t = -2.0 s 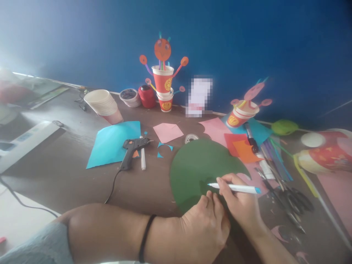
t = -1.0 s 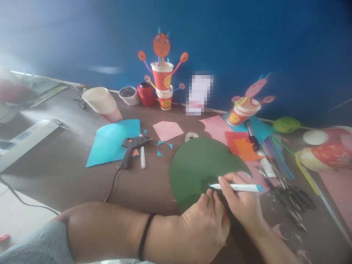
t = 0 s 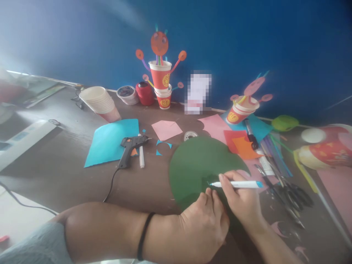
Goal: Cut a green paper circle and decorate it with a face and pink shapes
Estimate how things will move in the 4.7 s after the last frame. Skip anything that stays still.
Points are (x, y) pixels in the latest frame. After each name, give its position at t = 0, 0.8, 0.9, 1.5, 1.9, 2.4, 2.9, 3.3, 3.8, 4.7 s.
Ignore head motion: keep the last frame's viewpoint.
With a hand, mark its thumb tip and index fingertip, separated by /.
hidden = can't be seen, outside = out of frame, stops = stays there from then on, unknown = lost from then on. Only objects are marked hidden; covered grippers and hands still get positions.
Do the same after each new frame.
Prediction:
right hand: (221, 176)/(223, 184) (222, 175)/(222, 181) (222, 175)/(222, 181) (223, 175)/(224, 182) (223, 175)/(224, 182) (228, 175)/(227, 183) (225, 175)/(225, 182) (225, 175)/(225, 181) (225, 176)/(226, 182) (218, 178)/(220, 183)

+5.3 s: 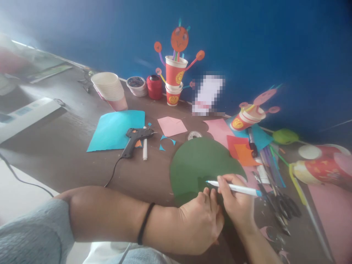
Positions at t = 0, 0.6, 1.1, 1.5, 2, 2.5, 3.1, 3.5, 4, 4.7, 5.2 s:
white marker with blue end: (234, 188) (242, 188) (245, 187) (240, 186) (230, 186) (232, 187) (231, 187) (246, 186) (242, 187) stops
right hand: (219, 178)/(219, 183) (228, 176)/(226, 182) (231, 176)/(229, 184) (227, 177)/(225, 186) (217, 179)/(216, 185) (219, 178)/(217, 185) (218, 179)/(216, 185) (232, 175)/(228, 179) (230, 176)/(225, 184) (229, 175)/(224, 184) (227, 176)/(224, 184)

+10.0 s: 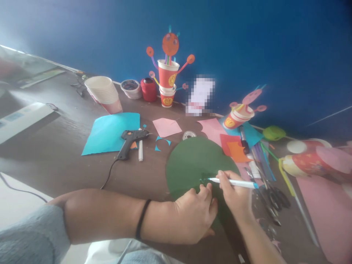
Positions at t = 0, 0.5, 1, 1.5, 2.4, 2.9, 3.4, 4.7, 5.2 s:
white marker with blue end: (233, 183) (234, 182) (236, 182) (235, 182) (240, 182) (248, 178) (250, 174) (244, 179) (228, 186)
left hand: (216, 232)/(216, 197) (216, 232)/(215, 197) (217, 232)/(216, 197) (217, 233)/(216, 198) (216, 233)/(216, 198) (217, 232)/(216, 197) (217, 234)/(217, 198) (212, 242)/(212, 203) (212, 244)/(213, 203)
right hand: (220, 172)/(220, 184) (220, 173)/(221, 184) (222, 172)/(221, 182) (221, 172)/(221, 182) (225, 171)/(223, 180) (237, 167)/(231, 175) (240, 162)/(234, 168) (229, 170)/(226, 169) (217, 178)/(215, 183)

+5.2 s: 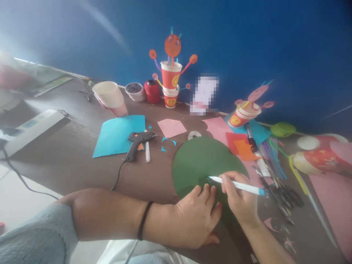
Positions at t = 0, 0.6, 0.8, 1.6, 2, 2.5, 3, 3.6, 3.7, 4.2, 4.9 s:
white marker with blue end: (237, 185) (233, 185) (232, 185) (231, 184) (231, 184) (240, 185) (234, 185) (233, 187) (233, 187) (232, 187) (246, 180)
right hand: (225, 176)/(223, 181) (219, 178)/(218, 183) (219, 178)/(218, 182) (218, 178)/(218, 183) (218, 178)/(218, 182) (227, 176)/(224, 179) (222, 177)/(221, 182) (222, 179)/(220, 182) (221, 179)/(219, 182) (221, 180)/(220, 184) (235, 172)/(232, 172)

